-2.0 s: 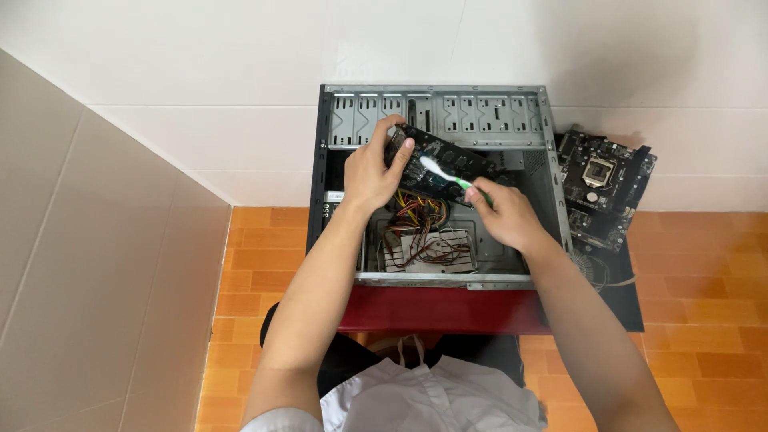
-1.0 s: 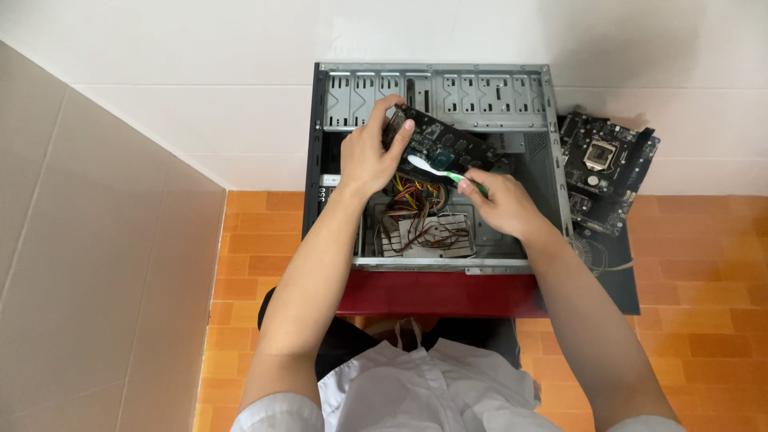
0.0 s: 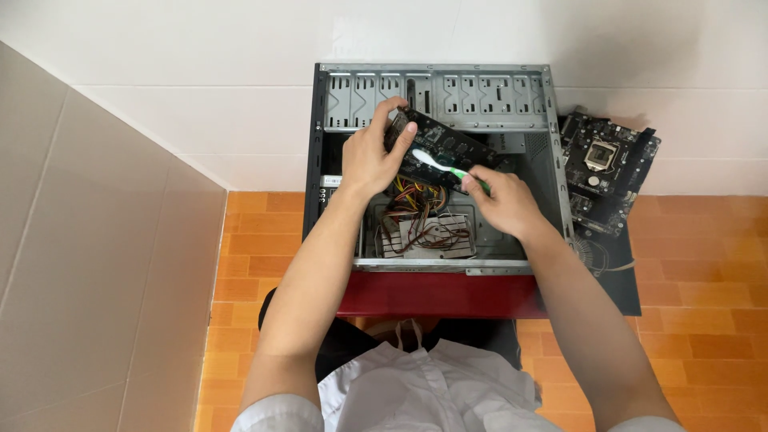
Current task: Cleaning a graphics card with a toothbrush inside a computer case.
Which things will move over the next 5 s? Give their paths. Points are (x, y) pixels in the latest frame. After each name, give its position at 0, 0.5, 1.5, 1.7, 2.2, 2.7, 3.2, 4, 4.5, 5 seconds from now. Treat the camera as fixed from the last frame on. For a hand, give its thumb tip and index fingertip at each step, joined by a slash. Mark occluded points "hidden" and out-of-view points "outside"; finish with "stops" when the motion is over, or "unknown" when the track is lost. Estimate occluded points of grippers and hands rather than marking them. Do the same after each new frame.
left hand: (411, 125)/(403, 106) (412, 125)/(405, 107) (418, 139)/(414, 117) (419, 139)/(414, 116) (418, 141)/(412, 116) (415, 138)/(410, 116) (413, 139)/(409, 118) stops

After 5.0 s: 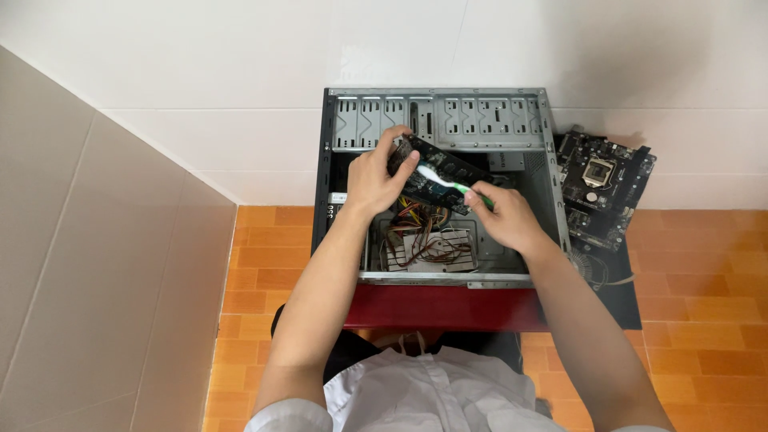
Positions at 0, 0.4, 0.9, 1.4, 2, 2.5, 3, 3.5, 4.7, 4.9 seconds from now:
left hand: (414, 155)/(408, 135) (414, 154)/(408, 135) (414, 154)/(407, 133) (413, 151)/(406, 130) (400, 141)/(394, 126) (407, 146)/(400, 129) stops

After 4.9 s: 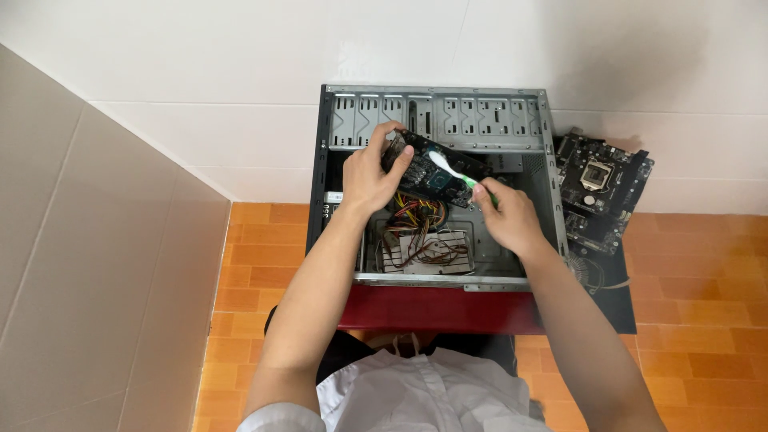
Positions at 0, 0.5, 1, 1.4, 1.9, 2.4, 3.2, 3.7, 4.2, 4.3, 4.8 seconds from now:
green and white toothbrush: (463, 178) (456, 185) (454, 187) (459, 180) (452, 188) (460, 181) (454, 185) (450, 190) (456, 184) (449, 190) (454, 183)

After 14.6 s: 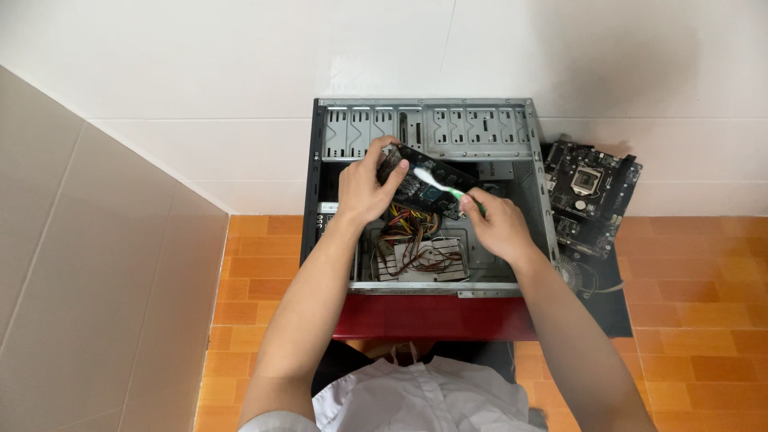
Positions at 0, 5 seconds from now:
black graphics card: (431, 182) (428, 207)
green and white toothbrush: (450, 190) (456, 219)
left hand: (404, 163)/(397, 144) (387, 67)/(394, 79)
right hand: (465, 200)/(464, 214) (453, 216)/(461, 214)

